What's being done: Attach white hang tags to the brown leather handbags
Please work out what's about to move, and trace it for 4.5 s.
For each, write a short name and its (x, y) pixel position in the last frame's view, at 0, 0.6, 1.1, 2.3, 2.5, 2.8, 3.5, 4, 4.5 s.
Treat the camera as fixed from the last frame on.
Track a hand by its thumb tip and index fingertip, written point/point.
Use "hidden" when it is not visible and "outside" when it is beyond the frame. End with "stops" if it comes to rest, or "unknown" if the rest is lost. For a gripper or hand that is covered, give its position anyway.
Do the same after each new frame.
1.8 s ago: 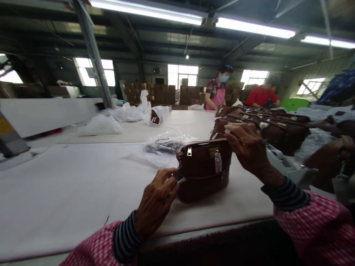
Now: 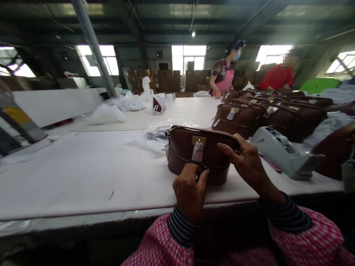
brown leather handbag: (202, 155) (200, 156) (198, 156) (196, 160) (190, 161) (190, 161) (190, 161) (190, 161) (192, 154)
small white paper tag: hidden hidden hidden hidden (155, 186) (149, 200) (158, 196) (164, 183) (158, 172)
left hand: (204, 170)/(201, 174) (202, 173)/(202, 176) (194, 170)/(197, 173) (172, 164)/(171, 172) (152, 161)/(168, 167) (134, 173)/(163, 168) (158, 192)/(163, 193) (167, 183)/(169, 187) (160, 169)/(161, 173)
right hand: (219, 144)/(227, 148) (218, 146)/(225, 148) (217, 149)/(227, 151) (221, 152)/(228, 149) unknown

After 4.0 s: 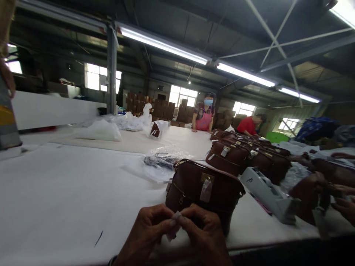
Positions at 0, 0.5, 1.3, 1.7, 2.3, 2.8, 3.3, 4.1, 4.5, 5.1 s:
brown leather handbag: (204, 195) (205, 189) (208, 192) (208, 190) (203, 187) (211, 192) (208, 186) stops
small white paper tag: (175, 222) (166, 207) (171, 206) (174, 207) (178, 208) (182, 209) (177, 213) (176, 200) stops
left hand: (179, 222)/(178, 227) (170, 204)/(168, 208) (176, 201)/(175, 205) (187, 208)/(177, 212) unknown
right hand: (178, 217)/(176, 226) (192, 201)/(186, 200) (175, 205)/(179, 208) (177, 208)/(179, 205) (178, 206)/(176, 203) (202, 211)/(193, 207) (187, 208)/(186, 209) (185, 208)/(183, 204) (184, 206)/(179, 197) (183, 211)/(181, 204)

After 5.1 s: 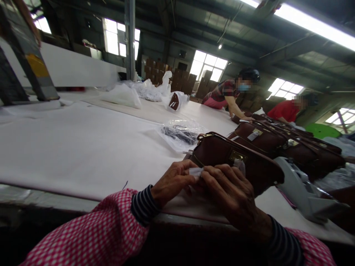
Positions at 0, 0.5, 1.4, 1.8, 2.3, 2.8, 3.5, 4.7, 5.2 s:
left hand: (202, 180)/(202, 174) (204, 178)/(205, 179) (204, 175)/(203, 177) (199, 172)/(201, 175) stops
right hand: (204, 183)/(203, 176) (204, 181)/(202, 179) (201, 176)/(205, 179) (205, 172)/(207, 178) (203, 176)/(206, 180) (203, 174)/(204, 179) (204, 170)/(205, 177) (207, 179)/(204, 176) (206, 176)/(205, 176)

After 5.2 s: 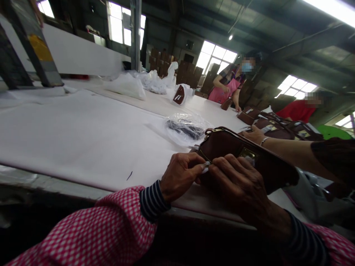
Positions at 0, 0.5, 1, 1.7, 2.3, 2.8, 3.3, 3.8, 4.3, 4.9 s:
left hand: (208, 167)/(210, 169) (206, 169)/(210, 170) (209, 167)/(211, 170) (208, 170)/(210, 173) (202, 166)/(202, 171) (203, 163)/(203, 169) (205, 162)/(203, 165) (203, 167)/(203, 160) (206, 162)/(206, 155) (207, 164)/(207, 157)
right hand: (213, 171)/(212, 171) (215, 166)/(214, 170) (212, 172)/(211, 173) (215, 176)/(211, 174) (213, 175)/(211, 175) (209, 179)/(209, 178) (215, 175)/(210, 173) (211, 169)/(208, 169) (213, 170)/(208, 170) (214, 168)/(212, 172)

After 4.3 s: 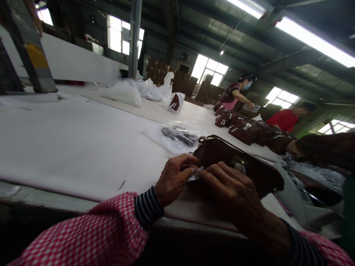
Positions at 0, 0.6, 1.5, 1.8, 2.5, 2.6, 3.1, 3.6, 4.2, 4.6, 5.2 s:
left hand: (199, 170)/(200, 163) (200, 171)/(200, 165) (200, 172)/(200, 166) (203, 173)/(202, 167) (203, 173)/(201, 165) (203, 172)/(201, 164) (202, 172)/(202, 164) (200, 174)/(205, 165) (201, 182)/(202, 168) (196, 175)/(200, 174) (198, 176)/(201, 175)
right hand: (206, 178)/(201, 177) (207, 175)/(205, 179) (206, 174)/(206, 181) (207, 173)/(206, 181) (214, 184)/(208, 180) (210, 183)/(205, 178) (208, 180)/(205, 178) (206, 172)/(206, 176) (203, 170)/(208, 179) (204, 171)/(208, 178) (201, 172)/(205, 176)

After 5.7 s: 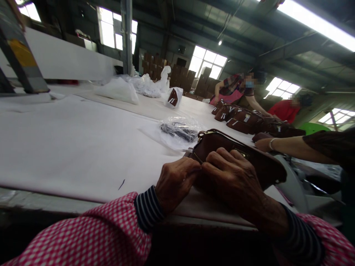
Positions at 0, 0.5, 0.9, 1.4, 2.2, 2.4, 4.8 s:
brown leather handbag: (237, 163) (237, 164) (237, 163) (239, 166) (237, 168) (238, 170) (225, 173)
left hand: (196, 172)/(202, 171) (196, 174)/(199, 178) (200, 172)/(200, 172) (201, 176)/(198, 176) (204, 167)/(200, 183) (204, 169)/(201, 184) (203, 174)/(199, 189)
right hand: (203, 168)/(207, 174) (205, 169)/(205, 174) (205, 176)/(203, 174) (204, 176)/(206, 182) (207, 176)/(207, 179) (218, 183)/(211, 178) (340, 210)/(353, 221)

